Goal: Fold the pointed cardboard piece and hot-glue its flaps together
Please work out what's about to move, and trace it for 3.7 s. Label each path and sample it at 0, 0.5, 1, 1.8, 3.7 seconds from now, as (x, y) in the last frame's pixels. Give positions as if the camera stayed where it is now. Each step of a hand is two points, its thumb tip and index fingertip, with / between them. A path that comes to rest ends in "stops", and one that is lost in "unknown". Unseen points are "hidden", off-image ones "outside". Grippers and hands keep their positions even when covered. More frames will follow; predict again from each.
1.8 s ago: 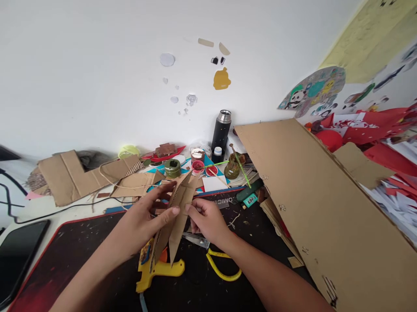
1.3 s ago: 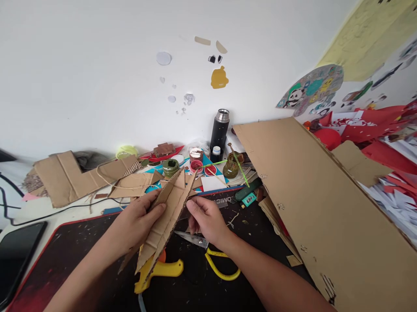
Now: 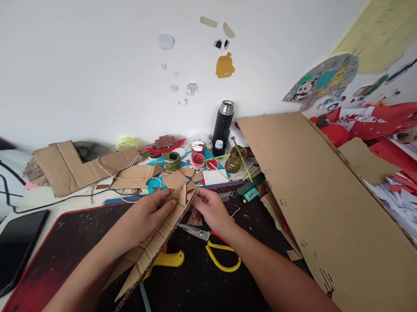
pointed cardboard piece: (156, 237) (157, 242) (158, 242) (161, 242) (134, 166)
left hand: (180, 198)/(177, 207) (180, 199)/(177, 209) (182, 199)/(178, 208) (181, 201)/(188, 199) (151, 173)/(151, 175)
right hand: (185, 194)/(189, 204) (183, 195)/(189, 205) (183, 195)/(188, 205) (181, 197)/(187, 207) (184, 197)/(179, 200)

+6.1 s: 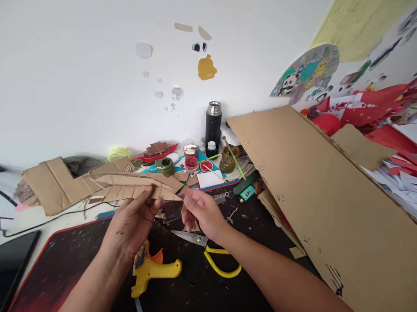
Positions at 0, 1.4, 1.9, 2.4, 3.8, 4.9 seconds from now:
pointed cardboard piece: (140, 186) (178, 252) (164, 254) (161, 256) (160, 264) (155, 268)
left hand: (152, 190)/(149, 185) (171, 224)/(171, 198) (170, 208)/(161, 214) (172, 207)/(163, 218) (172, 208)/(170, 218) (174, 206)/(172, 217)
right hand: (183, 195)/(178, 202) (175, 200)/(185, 208) (175, 200)/(180, 205) (175, 201)/(180, 207) (174, 202)/(181, 210) (174, 202)/(182, 211)

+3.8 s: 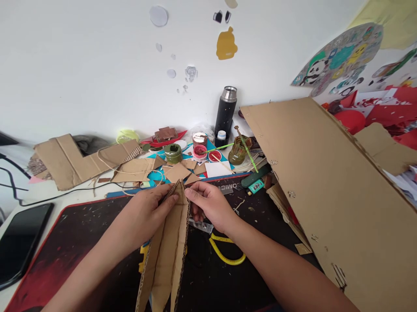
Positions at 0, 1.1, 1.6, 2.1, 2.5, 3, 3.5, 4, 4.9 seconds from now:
pointed cardboard piece: (167, 246) (163, 250) (159, 249) (162, 250) (162, 251) (160, 248) (167, 237) (158, 231) (157, 238)
left hand: (181, 193)/(178, 203) (182, 192)/(179, 203) (182, 192)/(177, 204) (180, 194)/(177, 206) (181, 194)/(179, 205) (179, 193)/(176, 202) (180, 194)/(180, 184) (173, 192)/(170, 197) (177, 191)/(170, 199)

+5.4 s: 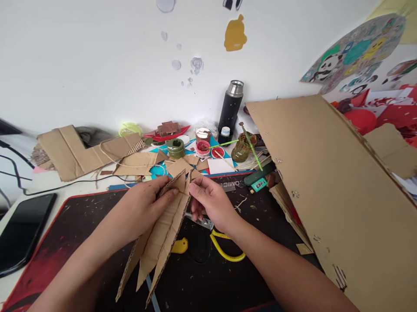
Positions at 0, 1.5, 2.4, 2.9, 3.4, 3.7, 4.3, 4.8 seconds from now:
pointed cardboard piece: (158, 234) (165, 234) (126, 202) (101, 196) (101, 202) (101, 205) (92, 197) (96, 212)
yellow hot glue gun: (179, 246) (179, 246) (149, 250) (148, 228) (184, 179) (185, 177) (182, 192) (185, 190)
right hand: (188, 183)/(190, 190) (188, 184)/(190, 191) (153, 284)/(157, 237) (165, 233)/(162, 214) (202, 176)/(201, 182) (205, 178)/(202, 187) (199, 181)/(197, 194) (196, 179)/(190, 191)

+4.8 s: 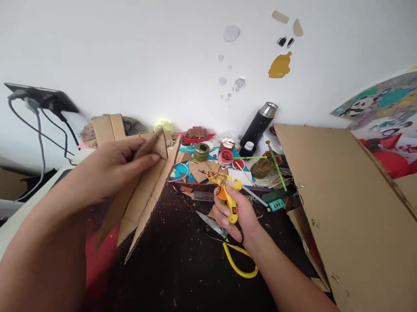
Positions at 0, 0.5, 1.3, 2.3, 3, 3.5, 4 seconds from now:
pointed cardboard piece: (142, 192) (161, 207) (170, 209) (173, 216) stops
yellow hot glue gun: (226, 191) (232, 185) (219, 195) hidden (217, 197) stops
left hand: (163, 156)/(161, 160) (182, 182)/(179, 191) (180, 176)/(175, 178) (181, 180)/(177, 183) stops
right hand: (226, 184)/(216, 194) (233, 180)/(220, 194) (212, 198)/(211, 216) unknown

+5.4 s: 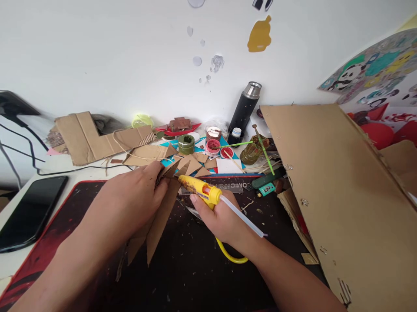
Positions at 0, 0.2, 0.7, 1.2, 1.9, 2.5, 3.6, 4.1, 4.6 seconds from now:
pointed cardboard piece: (156, 218) (157, 218) (157, 218) (156, 218) (156, 218) (155, 217) (153, 219) (148, 216) (109, 174)
yellow hot glue gun: (203, 190) (203, 190) (204, 189) (204, 188) (205, 188) (206, 187) (206, 186) (210, 183) (174, 222)
left hand: (160, 178)/(157, 181) (160, 178)/(158, 181) (161, 178)/(157, 181) (160, 178)/(157, 182) (160, 178)/(156, 182) (161, 177)/(157, 181) (160, 178)/(155, 185) (157, 172)/(151, 179) (94, 142)/(97, 140)

